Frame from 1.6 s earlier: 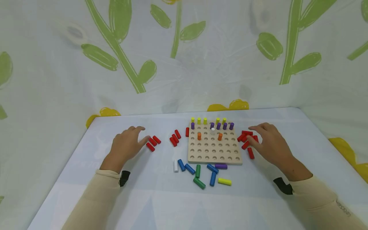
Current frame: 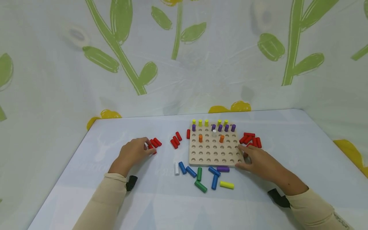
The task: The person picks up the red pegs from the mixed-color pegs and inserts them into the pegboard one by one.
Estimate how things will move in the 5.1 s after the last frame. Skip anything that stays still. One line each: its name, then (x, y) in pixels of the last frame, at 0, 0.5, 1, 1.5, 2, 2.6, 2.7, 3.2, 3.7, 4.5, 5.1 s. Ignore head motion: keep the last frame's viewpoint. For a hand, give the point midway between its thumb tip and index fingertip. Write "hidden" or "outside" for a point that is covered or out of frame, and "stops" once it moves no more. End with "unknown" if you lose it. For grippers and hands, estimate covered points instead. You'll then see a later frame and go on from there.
red peg: (151, 148) (152, 147) (152, 145) (164, 137) (183, 139) (190, 144) (190, 145) (192, 148) (192, 150) stops
left hand: (151, 150) (152, 150) (153, 146) (165, 136) (184, 139) (190, 145) (190, 145) (192, 149) (192, 151) (193, 153) (194, 153)

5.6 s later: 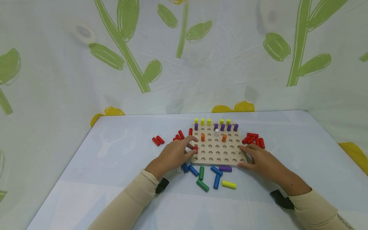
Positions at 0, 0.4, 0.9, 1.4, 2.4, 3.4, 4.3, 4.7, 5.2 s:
red peg: (156, 141) (156, 141) (156, 141) (156, 141) (155, 139) (157, 139) (164, 137) (173, 137) (186, 144)
left hand: (196, 148) (186, 141) (166, 133) (155, 137) (154, 143) (157, 142) (163, 138) (173, 138) (186, 144)

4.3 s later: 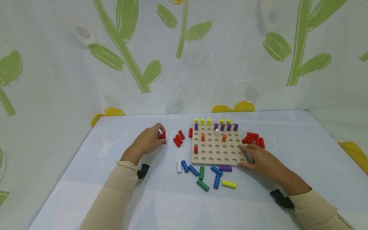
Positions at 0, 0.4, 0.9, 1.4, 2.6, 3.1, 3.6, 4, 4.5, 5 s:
red peg: (164, 138) (173, 138) (186, 145) (192, 151) (195, 154) stops
left hand: (163, 139) (174, 138) (186, 145) (193, 152) (196, 158) (197, 159) (196, 158) (186, 146) (166, 137) (159, 138)

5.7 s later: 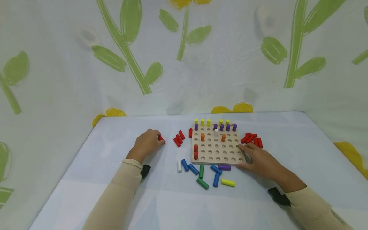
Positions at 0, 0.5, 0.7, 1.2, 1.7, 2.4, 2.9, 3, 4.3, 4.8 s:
red peg: (161, 139) (164, 138) (163, 138) (165, 136) (178, 130) (197, 133) (202, 140) (202, 141) (202, 145) (202, 146)
left hand: (161, 142) (164, 140) (164, 139) (166, 137) (180, 131) (199, 134) (203, 141) (203, 142) (203, 147) (204, 148)

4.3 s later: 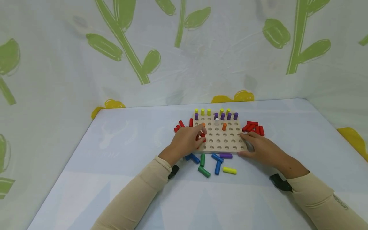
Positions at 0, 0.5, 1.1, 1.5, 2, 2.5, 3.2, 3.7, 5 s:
left hand: (204, 138) (205, 139) (206, 137) (195, 127) (182, 124) (176, 128) (176, 131) stops

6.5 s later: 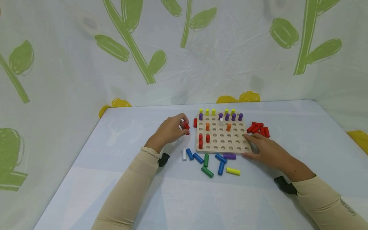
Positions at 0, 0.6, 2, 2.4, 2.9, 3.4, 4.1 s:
red peg: (187, 129) (194, 129) (206, 141) (207, 142) (207, 143) stops
left hand: (187, 129) (195, 128) (207, 143) (209, 146) (209, 146) (209, 147) (202, 135)

